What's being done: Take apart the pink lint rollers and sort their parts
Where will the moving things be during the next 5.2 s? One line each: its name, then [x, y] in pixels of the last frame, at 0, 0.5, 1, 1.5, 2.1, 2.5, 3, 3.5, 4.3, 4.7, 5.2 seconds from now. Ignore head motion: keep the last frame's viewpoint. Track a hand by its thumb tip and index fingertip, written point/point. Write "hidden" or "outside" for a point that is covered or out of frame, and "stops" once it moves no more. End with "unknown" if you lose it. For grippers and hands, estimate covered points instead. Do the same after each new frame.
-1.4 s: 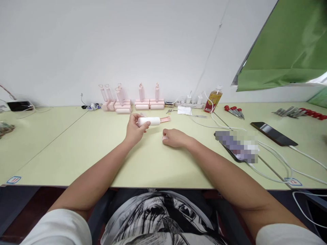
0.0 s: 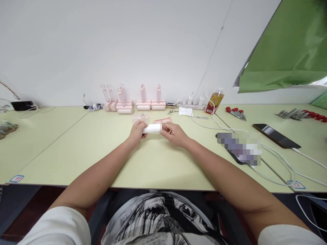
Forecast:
white adhesive roll: [152, 129] [150, 123] [157, 134] [158, 135] [150, 126] [154, 131] [157, 134] [157, 132] [155, 131] [156, 133] [156, 134]
pink lint roller frame: [163, 120] [163, 120] [163, 120] [162, 120] [170, 131] [160, 139] [160, 142] [161, 141] stops
left hand: [147, 125]/[144, 125] [144, 122]/[143, 122] [160, 137]/[158, 125] [158, 140]/[162, 127] [152, 125]/[152, 120] [159, 132]/[152, 123] [161, 136]/[155, 125] [159, 138]/[158, 126] [155, 138]/[159, 123] [154, 141]/[161, 125] [157, 132]/[157, 137]
right hand: [161, 132]/[165, 133] [162, 129]/[165, 115] [165, 125]/[161, 122] [164, 128]/[168, 118] [174, 123]/[171, 122] [164, 129]/[161, 126] [164, 130]/[164, 133] [162, 127]/[164, 127] [162, 126]/[161, 123] [161, 122]/[162, 125] [160, 123]/[162, 126]

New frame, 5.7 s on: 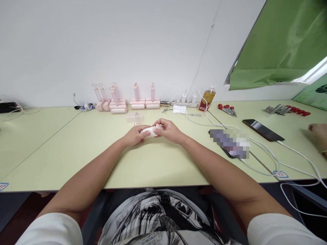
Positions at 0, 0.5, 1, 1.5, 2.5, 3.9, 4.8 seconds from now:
white adhesive roll: [150, 131] [149, 130] [149, 130] [149, 129] [158, 126] [163, 135] [163, 135]
pink lint roller frame: [152, 136] hidden hidden hidden [161, 132] [166, 139] [166, 139]
translucent pink roller handle: [137, 119] [137, 119] [137, 119] [137, 119] [137, 119] [152, 125] [157, 133]
left hand: [152, 131]/[153, 131] [153, 132]/[147, 132] [153, 132]/[146, 131] [153, 131]/[146, 131] [132, 121]/[132, 114] [147, 119]/[143, 124] [151, 122]/[146, 126]
right hand: [153, 130]/[155, 127] [154, 129]/[158, 128] [152, 131]/[158, 127] [153, 129]/[160, 127] [162, 117]/[165, 121] [158, 124]/[157, 123] [153, 134]/[148, 132]

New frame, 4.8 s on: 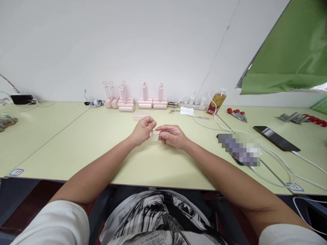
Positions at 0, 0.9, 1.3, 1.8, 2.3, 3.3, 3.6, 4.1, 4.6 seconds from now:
white adhesive roll: [171, 135] [171, 135] [171, 135] [175, 128] [178, 122] [177, 123] [174, 125] [171, 104] [167, 114]
pink lint roller frame: [174, 140] [174, 140] [174, 140] [173, 131] [173, 123] [172, 124] [169, 128] [168, 110] [169, 119]
translucent pink roller handle: [163, 133] [164, 128] [156, 117] [154, 119] [161, 126] [161, 129] [159, 131] [162, 118] [173, 133]
left hand: [159, 122]/[153, 125] [156, 128]/[157, 126] [153, 122]/[153, 121] [151, 122]/[151, 124] [156, 127]/[158, 132] [157, 127]/[158, 133] [158, 129]/[156, 136] [159, 118]/[161, 124] [144, 119]/[142, 111]
right hand: [160, 134]/[155, 131] [164, 121]/[158, 128] [172, 132]/[163, 119] [168, 130]/[174, 125] [173, 114]/[172, 117] [171, 118]/[172, 118] [167, 123]/[169, 120] [181, 110]/[174, 113] [167, 122]/[166, 126]

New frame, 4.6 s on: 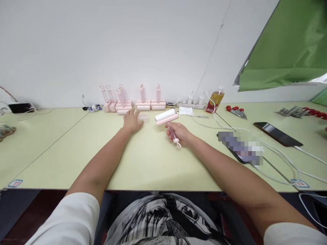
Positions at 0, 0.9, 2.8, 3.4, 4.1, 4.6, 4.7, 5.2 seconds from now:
pink lint roller frame: [168, 120] [173, 121] [159, 107] stops
translucent pink roller handle: [173, 133] hidden [159, 97] stops
clear plastic roller cover: [141, 118] [167, 122] hidden hidden hidden hidden hidden hidden
pink lint roller with heart loop: [124, 108] hidden [128, 110] [144, 128] [165, 129] stops
pink lint roller with heart loop: [124, 103] hidden [127, 104] [141, 122] [137, 126] [134, 127] stops
pink lint roller with heart loop: hidden hidden hidden [130, 105] [130, 108] [129, 109] [129, 109] [127, 113]
left hand: [142, 121]/[141, 112] [168, 136]/[171, 118] [126, 94]/[120, 93] [142, 103]/[137, 101] [137, 119]/[141, 113] [120, 114]/[116, 111] [130, 115]/[120, 107] [134, 118]/[124, 110]
right hand: [166, 123]/[165, 127] [171, 120]/[166, 125] [165, 127]/[165, 128] [161, 130]/[161, 127] [168, 133]/[164, 126] stops

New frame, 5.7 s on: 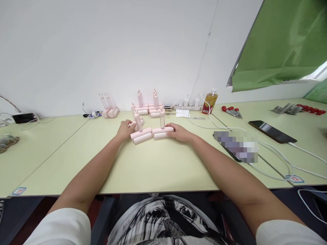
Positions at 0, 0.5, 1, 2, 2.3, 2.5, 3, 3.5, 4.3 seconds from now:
pink lint roller with heart loop: [163, 131] [164, 129] [163, 130] [171, 129] stops
pink lint roller with heart loop: [141, 133] [142, 133] [142, 133] [144, 129] [148, 125] [147, 128] [150, 120] [151, 131] [149, 139]
pink lint roller with heart loop: [136, 122] [129, 120] [121, 117] stops
clear plastic roller cover: hidden hidden hidden hidden hidden hidden [134, 126] [127, 128] [141, 127]
white adhesive roll: hidden hidden hidden hidden hidden hidden hidden [148, 128] [146, 135]
left hand: [134, 124]/[132, 124] [125, 121]/[124, 120] [117, 118]/[120, 117] [142, 135]/[142, 130] [143, 130]/[148, 121] [146, 132]/[147, 116] [136, 129]/[129, 115] [130, 122]/[126, 117] [137, 131]/[137, 123]
right hand: [167, 134]/[165, 129] [168, 133]/[166, 128] [167, 133]/[166, 128] [175, 129]/[174, 127] [168, 121]/[166, 118] [165, 120]/[154, 127] [168, 124]/[165, 128] [161, 145]/[156, 144] [157, 155]/[151, 153]

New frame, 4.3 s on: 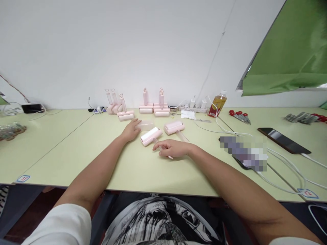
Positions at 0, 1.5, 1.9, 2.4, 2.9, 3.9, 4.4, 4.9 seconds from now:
pink lint roller with heart loop: [152, 138] [156, 139] [154, 146] stops
white adhesive roll: [150, 134] [158, 132] [156, 137] [156, 136] [151, 131] [153, 137] [153, 137] [151, 135]
left hand: [140, 129]/[141, 121] [154, 131]/[152, 129] [159, 138]/[159, 141] [161, 138]/[160, 139] [154, 126]/[151, 133] [154, 138]/[153, 132] [154, 137]/[153, 132] [151, 140]/[149, 135]
right hand: [160, 155]/[154, 152] [162, 135]/[167, 132] [159, 139]/[164, 136] [158, 138]/[165, 136] [161, 139]/[163, 138] [163, 139]/[160, 136] [164, 138]/[160, 135] [164, 138]/[160, 138]

